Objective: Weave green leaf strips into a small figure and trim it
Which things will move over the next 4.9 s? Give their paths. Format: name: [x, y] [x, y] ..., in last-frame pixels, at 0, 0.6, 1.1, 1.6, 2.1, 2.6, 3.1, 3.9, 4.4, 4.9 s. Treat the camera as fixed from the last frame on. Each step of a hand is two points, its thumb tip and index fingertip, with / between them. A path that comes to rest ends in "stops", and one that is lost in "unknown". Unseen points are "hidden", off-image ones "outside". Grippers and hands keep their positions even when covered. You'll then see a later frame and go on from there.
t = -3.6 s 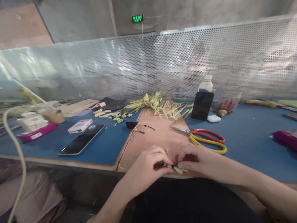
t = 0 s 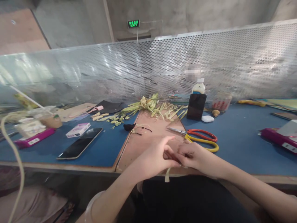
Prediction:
scissors with red and yellow handles: [191, 136] [191, 136] [191, 136] [191, 136] [191, 136] [191, 136] [191, 135] [205, 136] [214, 150] [227, 169]
woven green leaf figure: [173, 163] [175, 164] [175, 164] [174, 167] [176, 170] [175, 167] [177, 166] [179, 170] stops
left hand: [180, 166]/[176, 138] [183, 166]/[177, 137] [178, 161]/[174, 136] [178, 159]/[174, 133] [184, 163]/[175, 135] [187, 160]/[178, 135] [186, 156]/[183, 156] [185, 158]/[184, 160] [185, 161]/[186, 163] [187, 161]/[187, 162]
right hand: [175, 158]/[186, 166] [181, 158]/[178, 159] [181, 157]/[180, 162] [180, 156]/[183, 161] [181, 156]/[182, 161] [183, 149]/[178, 150] [198, 140]/[201, 139] [217, 144]/[215, 139] unknown

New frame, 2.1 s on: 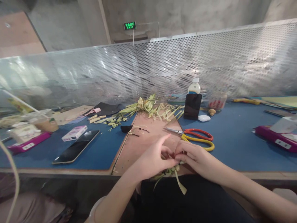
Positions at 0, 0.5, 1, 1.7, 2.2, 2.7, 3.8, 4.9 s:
scissors with red and yellow handles: [187, 135] [187, 135] [188, 135] [201, 135] [209, 149] [221, 167] [211, 166] [208, 164]
left hand: [179, 163]/[171, 135] [182, 160]/[174, 136] [181, 156]/[179, 156] [180, 158]/[180, 160] [180, 160]/[181, 163] stops
right hand: [177, 156]/[178, 161] [179, 149]/[174, 151] [194, 139]/[197, 139] [212, 143]/[210, 138] unknown

